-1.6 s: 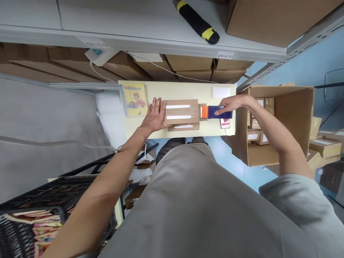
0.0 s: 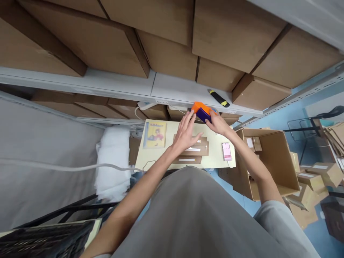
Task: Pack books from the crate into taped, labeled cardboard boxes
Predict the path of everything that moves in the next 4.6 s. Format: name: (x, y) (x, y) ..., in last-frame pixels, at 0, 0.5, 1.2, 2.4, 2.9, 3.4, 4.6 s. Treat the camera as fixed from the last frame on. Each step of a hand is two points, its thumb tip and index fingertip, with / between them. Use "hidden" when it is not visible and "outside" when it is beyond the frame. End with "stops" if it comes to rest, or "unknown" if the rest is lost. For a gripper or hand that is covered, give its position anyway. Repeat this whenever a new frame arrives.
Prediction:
small brown cardboard box: (193, 149) (193, 149) (190, 149) (192, 144) (191, 139) (192, 141) (189, 143)
orange and blue tape dispenser: (202, 112) (190, 89) stops
left hand: (201, 133)/(196, 114) (180, 127)/(181, 127) (180, 144)/(178, 144) (172, 156)/(173, 149) (168, 143)/(170, 138) (167, 147)/(168, 143) (182, 151)/(180, 154)
right hand: (206, 119)/(206, 114) (196, 100)/(197, 89) (205, 145)/(208, 139) (210, 153)/(207, 152) (211, 140)/(208, 141) (216, 147)/(214, 147) (202, 135)/(200, 133)

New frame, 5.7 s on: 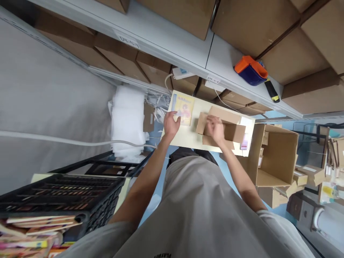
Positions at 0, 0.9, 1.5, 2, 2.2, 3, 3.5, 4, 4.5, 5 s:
yellow book in plastic wrap: (182, 110) (176, 101) (239, 123) (249, 127) (247, 129) (222, 131) (225, 132) (233, 132) (233, 132) hidden
left hand: (179, 117)/(178, 113) (175, 108)/(174, 108) (223, 132)/(217, 122) (229, 127)/(230, 122) (229, 127)/(231, 123) (211, 127)/(212, 126) (210, 130)/(212, 124) (214, 144)/(211, 128) (208, 128)/(205, 109) (205, 128)/(206, 126)

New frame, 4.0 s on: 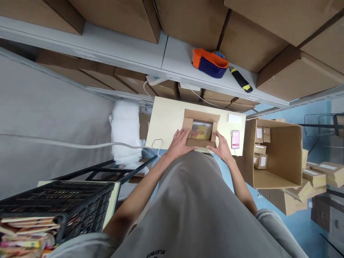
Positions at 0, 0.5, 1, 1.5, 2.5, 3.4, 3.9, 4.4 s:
orange and blue tape dispenser: (210, 63) (210, 63) (210, 63) (210, 63) (209, 62) (186, 120) (181, 128) (192, 133)
left hand: (194, 145)/(190, 129) (188, 129)/(182, 110) (184, 130)/(185, 127) (184, 127)/(183, 128) (193, 84)/(202, 84) (182, 131)/(180, 123) (159, 134)/(156, 117) (178, 135)/(176, 128)
right hand: (209, 144)/(216, 130) (212, 132)/(222, 120) (215, 133)/(214, 131) (217, 131)/(215, 131) (213, 70)/(216, 60) (183, 130)/(185, 122) (182, 139)/(185, 130) (198, 141)/(195, 130)

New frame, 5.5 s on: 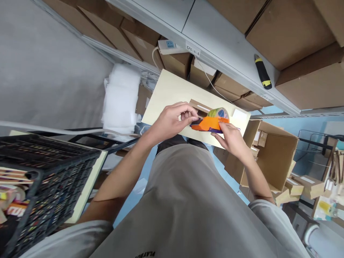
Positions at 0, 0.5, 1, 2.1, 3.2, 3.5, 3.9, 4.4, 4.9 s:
orange and blue tape dispenser: (212, 123) (208, 128) (211, 116) (206, 117) (205, 118) (223, 122) (232, 128) (238, 132) (227, 130)
left hand: (199, 117)/(196, 119) (196, 118)/(193, 118) (177, 107)/(176, 108) (189, 110)/(185, 107) (196, 99)/(194, 103) (194, 99)/(192, 103) stops
right hand: (211, 133)/(212, 128) (210, 136)/(212, 131) (209, 117)/(220, 123) (202, 115)/(212, 122) (201, 118)/(209, 120) (219, 124)/(228, 128) (230, 129)/(237, 133) (235, 133)/(240, 137) (225, 130)/(229, 131)

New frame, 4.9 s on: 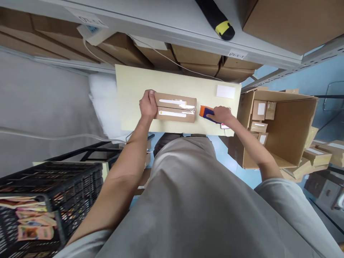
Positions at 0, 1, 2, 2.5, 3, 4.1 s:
small brown cardboard box: (175, 108) (137, 114) (165, 108) (169, 108) (170, 109) (144, 94)
orange and blue tape dispenser: (210, 114) (155, 4) outside stops
left hand: (151, 89)/(156, 93) (141, 48)/(153, 24) (162, 107)/(157, 100) (159, 103)/(156, 99) (162, 102)/(160, 98) (134, 109)/(132, 100)
right hand: (207, 115)/(214, 115) (165, 34)/(178, 26) (187, 109)/(200, 105) (193, 105)/(200, 101) unknown

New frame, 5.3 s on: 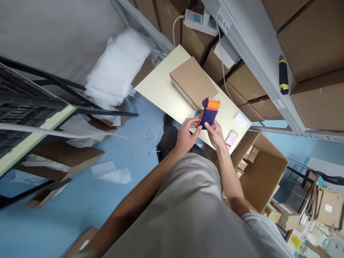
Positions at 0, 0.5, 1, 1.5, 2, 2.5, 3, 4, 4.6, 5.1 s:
small brown cardboard box: (193, 83) (193, 83) (193, 83) (193, 83) (193, 83) (193, 83) (193, 83) (192, 80) (205, 91) (206, 91)
orange and blue tape dispenser: (209, 114) (207, 123) (210, 126) (215, 128) (213, 128) (212, 136) (210, 123) (208, 127) (199, 124) (218, 120)
left hand: (200, 126)/(200, 121) (199, 135)/(201, 130) (203, 124)/(204, 118) (206, 122)/(209, 120) (202, 125)/(202, 125) (184, 115)/(184, 117) (184, 103)/(185, 105) (205, 100)/(194, 93) (198, 104)/(194, 92) (200, 105)/(196, 92)
right hand: (205, 121)/(202, 117) (201, 130)/(200, 125) (207, 135)/(210, 130) (211, 136)/(212, 131) (210, 136)/(211, 131) (210, 141)/(214, 138) (208, 128)/(212, 126) (202, 130)/(205, 130) (195, 132)/(199, 130) (215, 124)/(218, 121)

